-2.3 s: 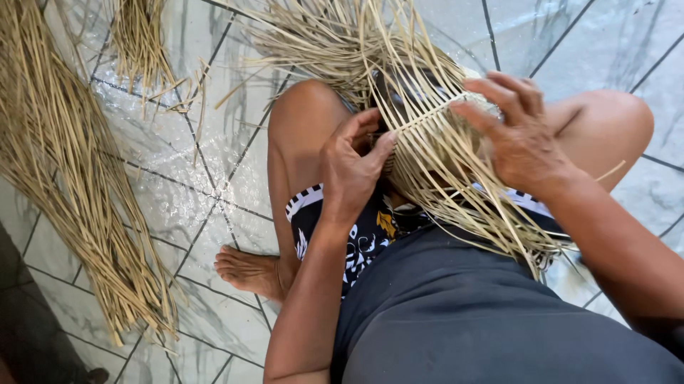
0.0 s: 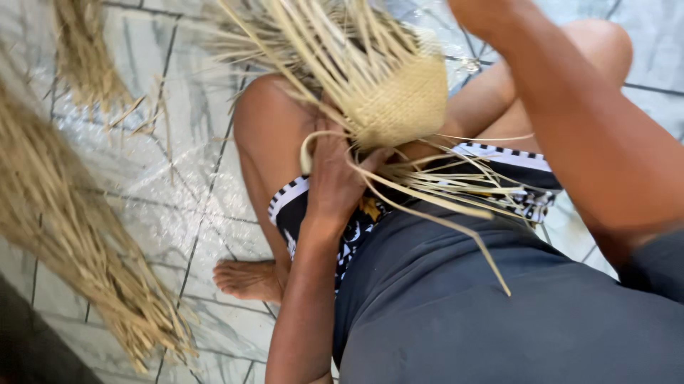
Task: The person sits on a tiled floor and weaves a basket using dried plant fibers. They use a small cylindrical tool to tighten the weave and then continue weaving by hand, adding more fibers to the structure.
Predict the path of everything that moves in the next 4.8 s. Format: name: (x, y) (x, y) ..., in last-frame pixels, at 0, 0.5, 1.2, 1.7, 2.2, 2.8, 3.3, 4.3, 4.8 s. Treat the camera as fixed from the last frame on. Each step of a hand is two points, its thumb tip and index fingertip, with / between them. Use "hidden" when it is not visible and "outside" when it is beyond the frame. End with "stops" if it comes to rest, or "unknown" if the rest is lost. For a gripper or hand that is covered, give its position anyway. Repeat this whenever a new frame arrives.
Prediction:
partly woven straw basket: (390, 91) (379, 95) (385, 94) (389, 87) (388, 78) (390, 72) (381, 74) (378, 85) (374, 79)
small dark bottle with white label: hidden (608, 169) (547, 89) (441, 155) (477, 79) (461, 67) (431, 29) (400, 41) (398, 43)
left hand: (387, 148)/(337, 90) (340, 68)/(338, 66) (358, 122)/(313, 84) (376, 93)/(330, 68) (369, 44)/(318, 44) (364, 46)/(331, 54) (362, 50)/(335, 50) (362, 47)/(325, 59) (346, 39)/(317, 46)

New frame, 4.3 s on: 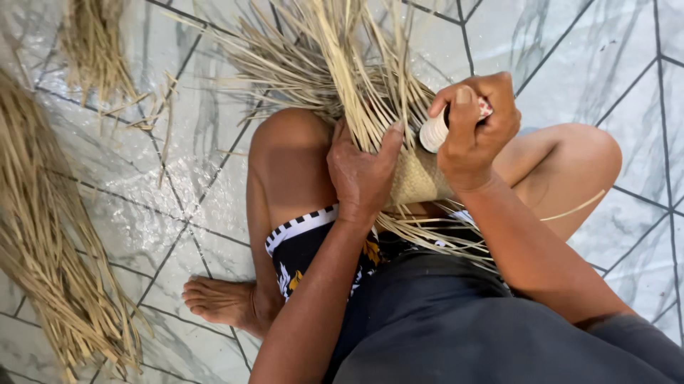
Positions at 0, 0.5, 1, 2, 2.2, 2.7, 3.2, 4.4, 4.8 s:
partly woven straw basket: (408, 149) (409, 146) (404, 148) (419, 148) (414, 145) (420, 146) (423, 142) (410, 142) (411, 135)
small dark bottle with white label: (447, 126) (443, 126) (440, 150) (476, 189) (457, 153) (476, 120) (489, 153) (418, 174) (409, 182)
left hand: (406, 117)/(360, 108) (397, 111)/(357, 97) (378, 109)/(360, 98) (372, 114)/(359, 102) (375, 106)/(352, 101) (372, 114)/(361, 105) (376, 108)/(351, 107) (381, 94)/(348, 89) (375, 101)/(375, 96)
right hand: (465, 89)/(453, 108) (469, 105)/(457, 117) (475, 141)/(452, 141) (496, 158)/(463, 156) (494, 125)/(463, 134) (526, 87)/(495, 102) (536, 112)/(501, 136) (446, 188)/(429, 175) (434, 193)/(425, 188)

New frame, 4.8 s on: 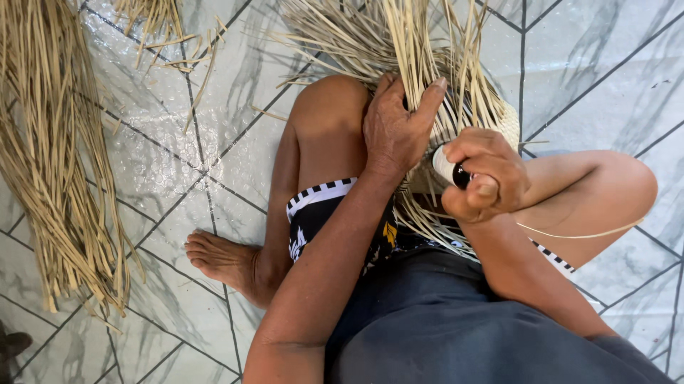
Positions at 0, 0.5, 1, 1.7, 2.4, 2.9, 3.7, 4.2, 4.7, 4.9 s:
partly woven straw basket: (462, 126) (459, 134) (461, 129) (462, 136) (450, 141) (457, 143) (470, 142) (464, 137) (467, 134) (468, 130)
small dark bottle with white label: (454, 169) (457, 198) (451, 181) (491, 198) (490, 102) (500, 143) (546, 172) (487, 191) (452, 179) (452, 168)
left hand: (439, 81)/(431, 82) (439, 80)/(417, 79) (443, 85)/(427, 88) (442, 85)/(430, 80) (445, 80)/(437, 75) (449, 76)/(423, 63) (447, 81)/(429, 84) (454, 85)/(433, 82) (445, 78)/(433, 78) (446, 79)/(434, 74)
right hand: (479, 183)/(468, 178) (479, 217)/(468, 194) (484, 198)/(463, 182) (519, 203)/(508, 198) (548, 77)/(507, 84) (549, 141)/(507, 147) (614, 154)/(572, 162) (499, 203)/(498, 188) (469, 197)/(452, 175) (479, 171)/(456, 172)

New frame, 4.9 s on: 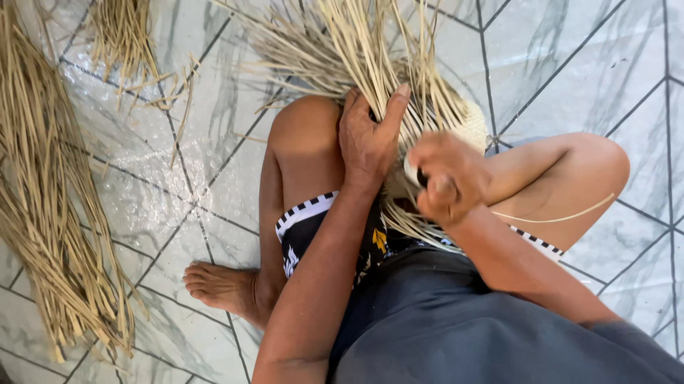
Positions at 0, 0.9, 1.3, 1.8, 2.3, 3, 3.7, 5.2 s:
partly woven straw basket: (433, 133) (430, 146) (427, 149) (429, 143) (427, 134) (426, 146) (434, 154) (444, 160)
small dark bottle with white label: (418, 172) (501, 132) (473, 155) (446, 196) (423, 193) (580, 120) (553, 277) hidden
left hand: (402, 90)/(393, 85) (403, 89)/(373, 75) (404, 95)/(386, 85) (410, 92)/(395, 98) (405, 91)/(390, 108) (385, 133)/(369, 121) (401, 159)/(375, 175) (444, 202)/(436, 187)
right hand: (441, 172)/(424, 175) (540, 80)/(505, 109) (503, 128)/(471, 142) (474, 196)/(455, 192) (440, 203)/(429, 191) (654, 84)/(622, 87) (560, 258)/(563, 263) (541, 149)/(541, 143)

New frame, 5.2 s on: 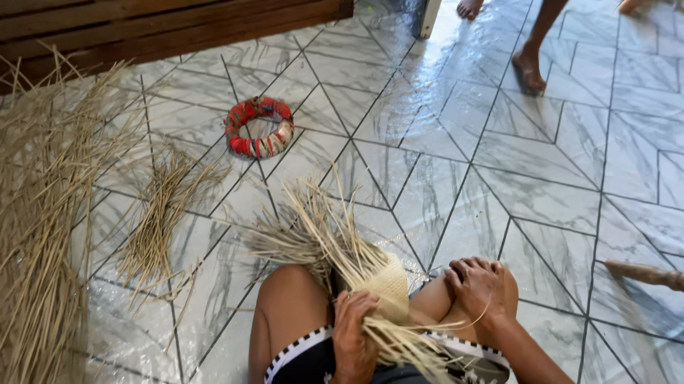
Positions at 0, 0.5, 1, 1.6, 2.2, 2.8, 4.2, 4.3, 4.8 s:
partly woven straw basket: (374, 286) (371, 295) (361, 294) (366, 293) (367, 292) (367, 293) (374, 285) stops
left hand: (384, 315)/(374, 304) (370, 323)/(378, 311) (425, 383)/(439, 360) (220, 344)/(253, 322) (338, 288)/(338, 288) (340, 297)/(330, 283) (321, 257)/(308, 248) (350, 267)/(332, 262) (371, 260)/(325, 253)
right hand: (449, 272)/(450, 268) (459, 272)/(454, 269) (379, 283)/(366, 276) (357, 278)/(343, 279) (357, 293)/(349, 291) (357, 307)/(356, 301) (367, 363)/(354, 349) stops

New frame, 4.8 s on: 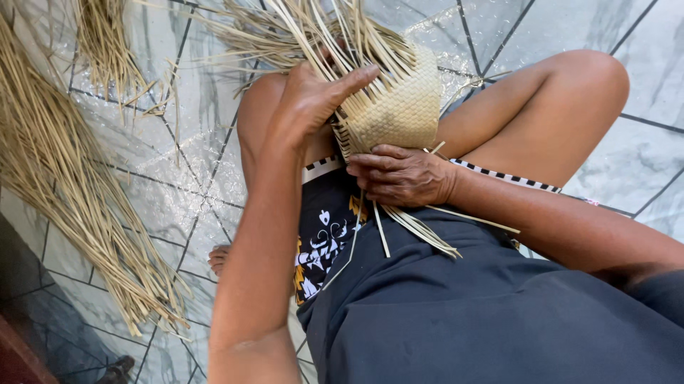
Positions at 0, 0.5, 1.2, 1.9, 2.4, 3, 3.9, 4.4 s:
partly woven straw basket: (390, 105) (396, 106) (394, 107) (391, 109) (370, 123) (367, 117) (369, 118) (372, 120)
left hand: (377, 70)/(315, 56) (407, 82)/(373, 71) (405, 52)/(381, 47) (428, 19)/outside (593, 324)/(639, 255) (352, 127)/(348, 108) (351, 119)/(349, 102) (355, 115)/(354, 105)
right hand: (369, 197)/(358, 181) (368, 193)/(355, 181) (367, 194)/(352, 180) (372, 197)/(359, 183) (385, 93)/(363, 91) (360, 121)/(357, 118) (368, 119)/(359, 105) (386, 154)/(371, 126)

